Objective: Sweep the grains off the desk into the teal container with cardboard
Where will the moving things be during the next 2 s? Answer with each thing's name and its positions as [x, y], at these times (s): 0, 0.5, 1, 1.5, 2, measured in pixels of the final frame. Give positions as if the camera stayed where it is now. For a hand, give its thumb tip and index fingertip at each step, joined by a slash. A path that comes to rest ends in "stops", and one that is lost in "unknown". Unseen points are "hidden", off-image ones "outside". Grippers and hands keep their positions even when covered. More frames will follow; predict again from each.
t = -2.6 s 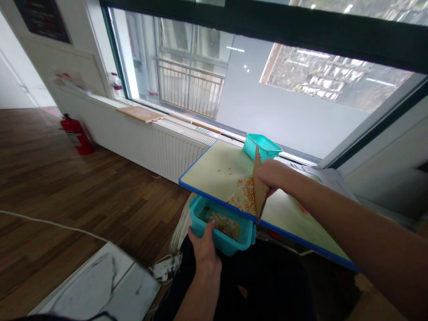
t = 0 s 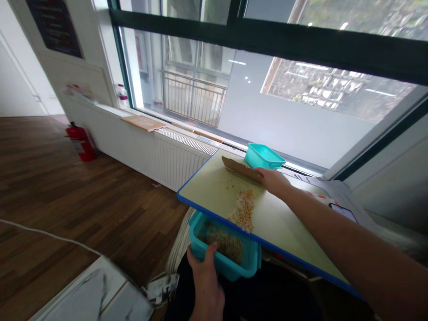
brown cardboard piece: [242, 169] [235, 181] [235, 190] [240, 203] [246, 214]
pile of mixed grains: [244, 210] [245, 210] [244, 210] [245, 220] hidden
right hand: [259, 174]/[253, 172] [263, 181]/[247, 177] [268, 186]/[251, 185] [275, 194]/[256, 193] [279, 197]/[261, 200]

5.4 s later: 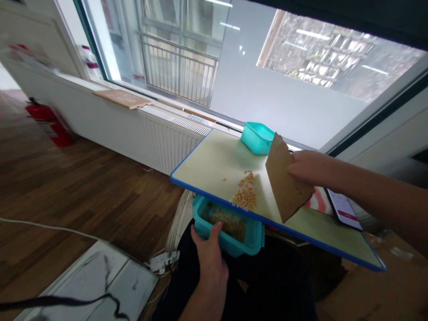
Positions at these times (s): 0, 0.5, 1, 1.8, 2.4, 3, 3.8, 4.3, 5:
brown cardboard piece: [286, 178] [309, 176] [302, 180] [281, 169] [225, 172] [234, 178] [245, 178] [245, 177] [251, 157]
teal plastic container: [227, 226] [228, 227] [227, 228] [227, 227] [227, 225] [232, 225] [239, 225] stops
left hand: [217, 220]/[198, 218] [217, 220]/[200, 217] [216, 220]/[200, 216] [214, 221]/[196, 218] [208, 217]/[193, 218] unknown
right hand: [291, 165]/[295, 171] [313, 170]/[311, 173] [305, 173]/[302, 175] [291, 170]/[288, 169] [245, 160]/[233, 159] [257, 161]/[246, 165] [269, 158]/[253, 165] [269, 155]/[255, 160] [266, 155]/[257, 153]

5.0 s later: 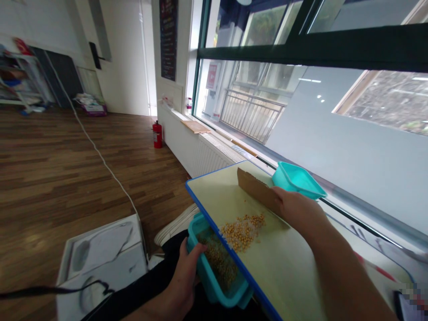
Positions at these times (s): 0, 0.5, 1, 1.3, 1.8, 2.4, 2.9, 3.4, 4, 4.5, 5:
brown cardboard piece: [262, 194] [256, 203] [246, 210] [244, 211] [241, 213] [236, 215] [244, 215] [226, 185] [219, 212] [227, 224] [225, 225]
right hand: [279, 198]/[272, 193] [278, 212]/[263, 205] [269, 224]/[256, 219] [266, 226]/[254, 221] [261, 230]/[251, 229] [261, 239]/[250, 239] [263, 222]/[254, 221] [254, 196]/[242, 188] [248, 200]/[235, 200] [257, 203]/[246, 208] [256, 207]/[245, 212]

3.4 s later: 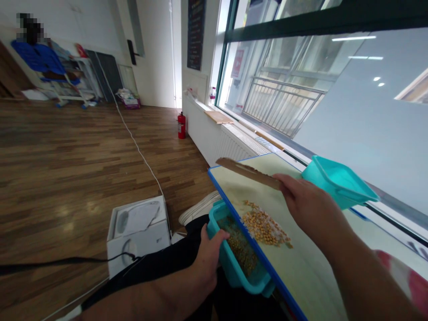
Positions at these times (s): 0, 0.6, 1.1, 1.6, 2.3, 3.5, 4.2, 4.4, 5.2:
brown cardboard piece: [251, 174] [242, 200] [252, 213] [250, 213] [294, 187] [235, 193] [246, 229] [245, 232] [252, 210]
teal plastic container: [240, 250] [238, 253] [237, 248] [239, 251] [237, 245] [228, 244] [228, 247] [228, 249] [236, 256]
pile of mixed grains: [265, 226] [265, 229] [268, 230] [267, 231] [264, 231] [266, 231] hidden hidden [270, 239]
left hand: [225, 232]/[214, 222] [222, 228]/[213, 218] [222, 229]/[211, 219] [225, 235]/[214, 223] [225, 230]/[216, 220] [218, 224]/[211, 216] [220, 230]/[210, 220] [220, 234]/[211, 223] [227, 243]/[212, 229]
right hand: [285, 187]/[270, 178] [276, 192]/[261, 191] [289, 196]/[274, 199] [287, 199]/[273, 203] [326, 194]/[318, 195] [272, 198]/[257, 194] [299, 232]/[279, 227] [301, 237]/[280, 232] [320, 233]/[304, 220]

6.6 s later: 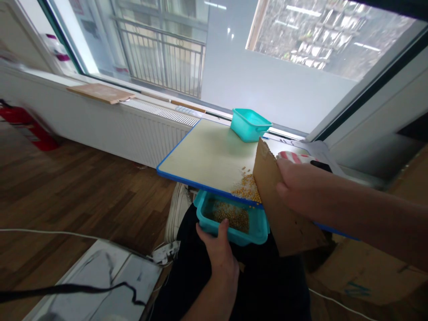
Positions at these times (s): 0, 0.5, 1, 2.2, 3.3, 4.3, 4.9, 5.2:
brown cardboard piece: [281, 201] hidden hidden [230, 178] [239, 199] [284, 168] [283, 178] [269, 178]
teal plastic container: [231, 218] [229, 218] [230, 218] [223, 216] [240, 223] [249, 222] stops
pile of mixed grains: [248, 188] [244, 187] [241, 186] [240, 190] hidden [255, 194] stops
left hand: [222, 217]/[199, 218] [223, 217]/[199, 218] [219, 215]/[199, 215] [210, 213]/[194, 211] [229, 217]/[207, 218] [241, 217]/[217, 219] [239, 217]/[216, 218] [236, 216]/[213, 217]

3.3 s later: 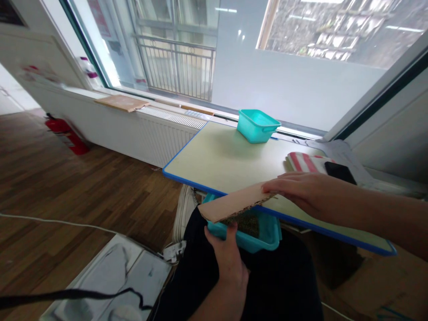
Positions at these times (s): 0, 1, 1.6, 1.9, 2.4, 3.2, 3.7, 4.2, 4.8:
brown cardboard piece: [237, 202] [289, 170] [288, 180] [272, 180] [260, 184] [239, 163] [234, 189] [232, 199] [241, 191]
teal plastic container: [243, 226] [253, 226] [252, 227] [249, 225] [248, 225] [244, 224] [243, 224] [241, 224] [240, 220]
pile of mixed grains: hidden [259, 197] [259, 197] [259, 198] [253, 200] [244, 196] [241, 197] [238, 218] [239, 217]
left hand: [231, 219]/[210, 219] [244, 220]/[220, 221] [241, 220]/[220, 220] [239, 219]/[217, 219] [238, 219]/[215, 218] [234, 217]/[210, 219] [233, 217]/[211, 217] stops
right hand: [280, 192]/[260, 192] [322, 181]/[306, 160] [307, 181]/[299, 174] [297, 189]/[286, 183] [287, 200]/[277, 193] [272, 170]/[254, 162] [280, 202]/[256, 192] [288, 223]/[254, 207] [294, 213]/[267, 198]

